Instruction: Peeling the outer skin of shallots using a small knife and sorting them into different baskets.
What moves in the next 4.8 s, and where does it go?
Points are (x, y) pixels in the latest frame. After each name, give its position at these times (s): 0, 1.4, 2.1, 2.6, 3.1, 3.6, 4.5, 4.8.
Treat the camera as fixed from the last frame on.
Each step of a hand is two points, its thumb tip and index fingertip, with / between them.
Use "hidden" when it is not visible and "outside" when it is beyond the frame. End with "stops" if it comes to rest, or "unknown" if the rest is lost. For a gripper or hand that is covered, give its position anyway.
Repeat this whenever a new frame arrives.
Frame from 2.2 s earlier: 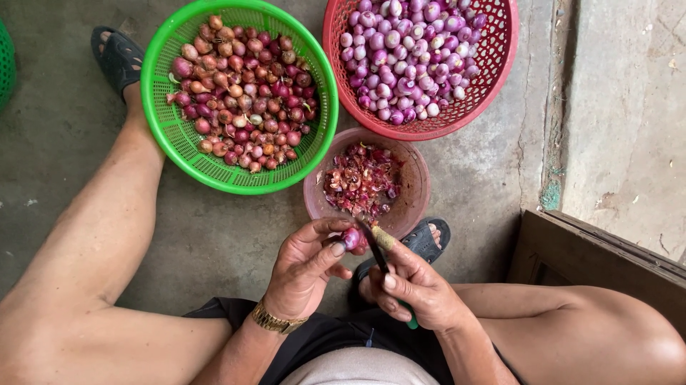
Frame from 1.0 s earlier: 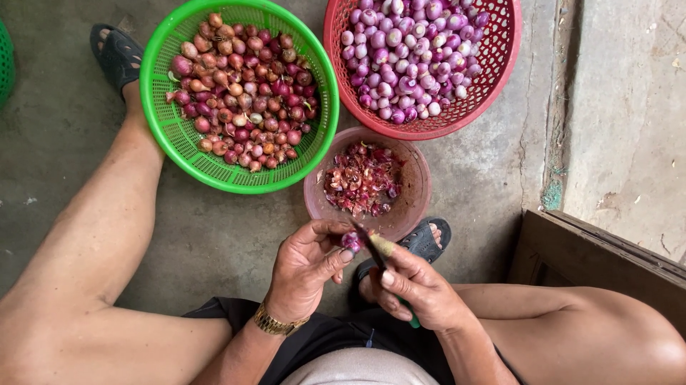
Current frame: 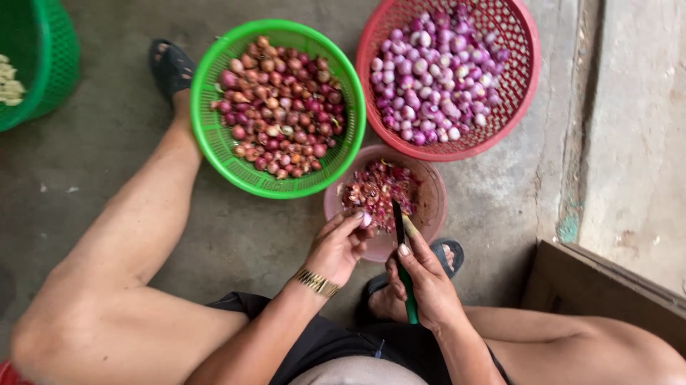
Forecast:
small knife with green handle: (404, 262) (396, 263) (390, 277) (405, 273) (392, 277) (405, 267) (401, 276) (404, 275)
small pale shallot: hidden (355, 189) (366, 247) (368, 241) (369, 249) (373, 244) stops
left hand: (358, 217)/(363, 213) (350, 186)/(355, 167) (367, 264)/(362, 247) (362, 247)/(374, 228) (370, 264)/(362, 239) (364, 248)/(369, 235) (369, 255)/(373, 240) (369, 254)/(374, 236)
right hand: (402, 251)/(399, 215) (389, 261)/(386, 217) (383, 291)/(374, 243) (397, 271)/(394, 226) (387, 290)/(377, 248) (400, 268)/(397, 226) (400, 278)/(383, 249) (399, 273)/(385, 245)

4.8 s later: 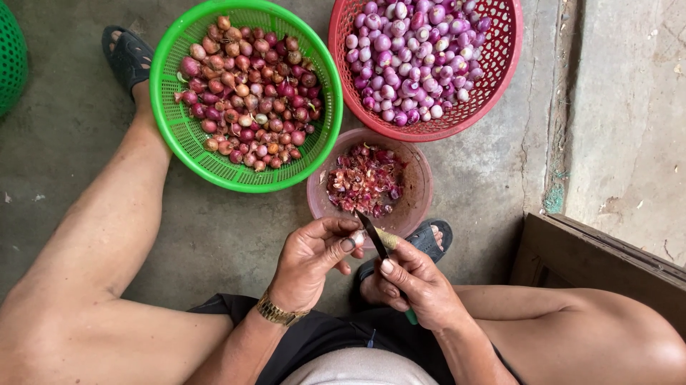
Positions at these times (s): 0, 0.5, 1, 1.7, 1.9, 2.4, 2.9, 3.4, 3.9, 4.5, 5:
small knife with green handle: (388, 265) (382, 268) (392, 261) (379, 264) (388, 264) (390, 259) (397, 254) (410, 249) (380, 266) (391, 255) (425, 241)
small pale shallot: (357, 237) (355, 242) (355, 236) (355, 242) (355, 236) (351, 232) (343, 226) (339, 219) (354, 236) (382, 162) hidden
left hand: (351, 247)/(356, 227) (356, 251)/(351, 228) (352, 244)/(355, 225) (355, 250)/(351, 230) (352, 244)/(353, 224) (343, 242)/(349, 220) (338, 234)/(340, 218) (334, 226)/(335, 213) (350, 244)/(351, 229) (378, 175)/(378, 146) (99, 100)/(92, 99)
right hand: (383, 263)/(368, 235) (379, 272)/(359, 236) (386, 258)/(369, 225) (376, 272)/(361, 233) (384, 264)/(368, 232) (385, 260)/(373, 223) (392, 255)/(383, 215) (406, 251)/(401, 208) (376, 269)/(361, 231) (388, 239)/(380, 213) (400, 245)/(399, 243)

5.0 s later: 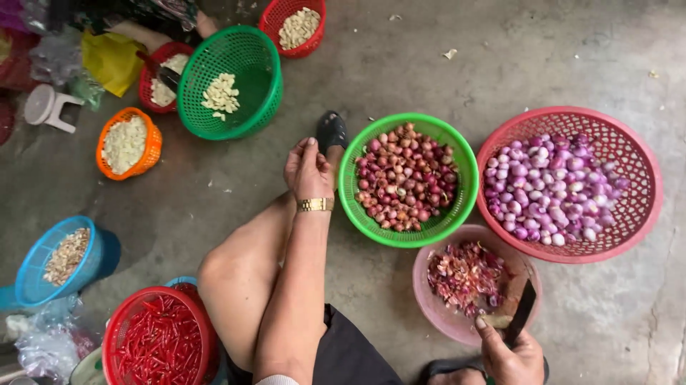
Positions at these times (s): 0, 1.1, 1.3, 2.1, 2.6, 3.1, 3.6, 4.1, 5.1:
small knife with green handle: (512, 334) (467, 329) (462, 327) (451, 326) (453, 321) (466, 321) (471, 323) stops
small reddish shallot: hidden hidden (407, 223) (436, 289) (436, 294) (444, 294) (446, 289) (445, 294) (444, 296)
left hand: (311, 143)/(307, 141) (364, 198)/(363, 191) (408, 221)/(411, 210) (431, 305)/(434, 279) (440, 310)/(436, 293) (437, 303)/(444, 284) (439, 297)/(448, 276) (441, 303)/(445, 286) (438, 301)/(445, 285)
right hand: (485, 329)/(484, 327) (457, 323)/(464, 278) (454, 314)/(462, 276) (451, 336)/(444, 294) (453, 331)/(446, 297) (463, 321)/(457, 294) (466, 319)/(471, 278) (467, 324)/(454, 290) (472, 318)/(455, 291)

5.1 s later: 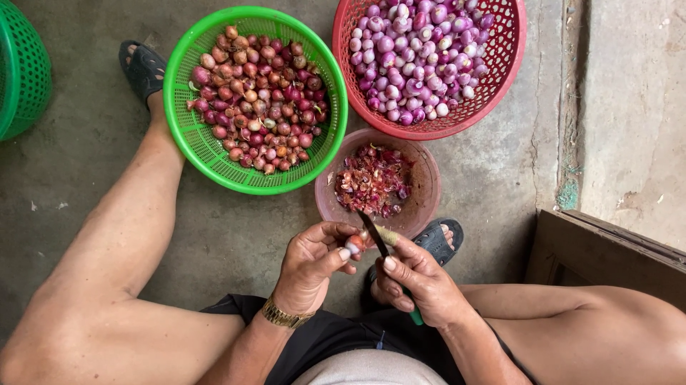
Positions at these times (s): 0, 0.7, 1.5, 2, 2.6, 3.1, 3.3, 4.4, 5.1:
right hand: (386, 260)/(365, 234) (383, 270)/(362, 227) (376, 279)/(362, 236) (384, 275)/(364, 246) (385, 270)/(368, 223) (385, 278)/(363, 233) (384, 272)/(363, 235) (378, 282)/(367, 228) (384, 267)/(369, 229)

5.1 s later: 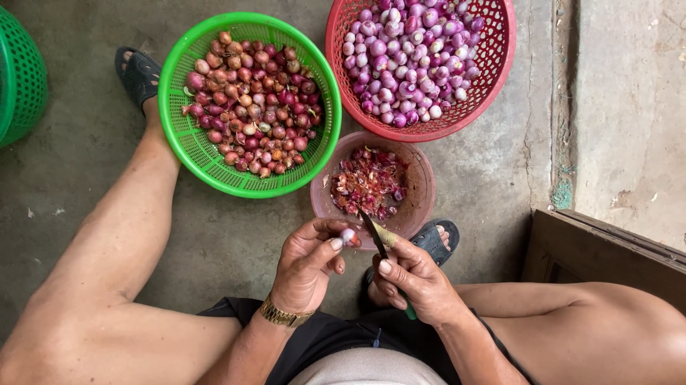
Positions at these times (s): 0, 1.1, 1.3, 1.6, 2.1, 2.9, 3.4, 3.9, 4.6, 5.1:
small knife with green handle: (387, 262) (395, 250) (402, 252) (404, 241) (393, 274) (407, 300) (401, 293) (395, 286) (390, 279) (408, 274)
small reddish shallot: (347, 235) (368, 154) hidden hidden hidden hidden hidden hidden hidden hidden
large red shallot: hidden hidden hidden hidden (275, 135) (372, 270) (367, 265) (365, 266) (367, 268) (352, 264)
left hand: (338, 245)/(342, 225) (351, 165)/(357, 142) (267, 124)/(255, 114) (226, 145)/(222, 136) (272, 135)/(271, 124) (379, 280)/(373, 253) (372, 282)/(368, 251) (373, 280)/(365, 257) (374, 280)/(369, 260) (345, 259)/(350, 244)
right hand: (381, 267)/(365, 229) (392, 241)/(386, 208) (399, 238)/(393, 253) (379, 252)/(378, 216) (380, 251)/(382, 206) (407, 297)/(387, 256) (400, 305)/(381, 260) (392, 299)/(376, 256) (388, 291)/(375, 261) (403, 268)/(399, 237)

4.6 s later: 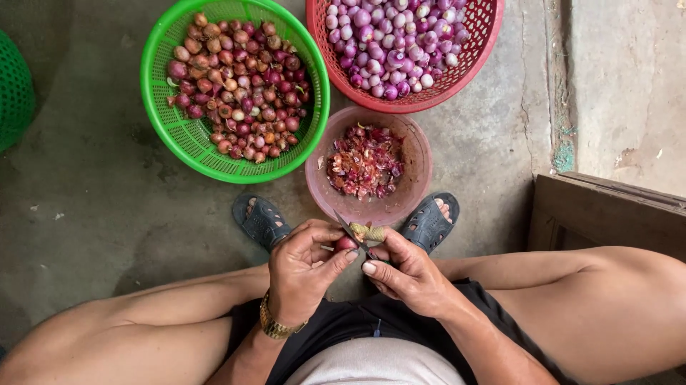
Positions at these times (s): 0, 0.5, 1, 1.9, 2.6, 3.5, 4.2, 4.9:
small knife with green handle: (370, 256) (387, 249) (365, 259) (377, 261) (368, 268) (372, 255) (374, 257) (389, 248)
large red shallot: (345, 246) (330, 243) (328, 235) (338, 238) (339, 233) (337, 238) (340, 237) (330, 226)
left hand: (353, 258)/(346, 237) (322, 238)/(328, 222) (337, 251)/(327, 223) (333, 242)/(333, 222) (338, 249)/(336, 219) (336, 252)/(334, 230) (334, 251)/(336, 220) (325, 238)/(328, 211)
right hand: (368, 268)/(354, 238) (382, 244)/(376, 212) (361, 278)/(349, 227) (367, 254)/(359, 231) (362, 277)/(345, 223) (367, 260)/(350, 224) (370, 262)/(351, 229) (381, 243)/(374, 202)

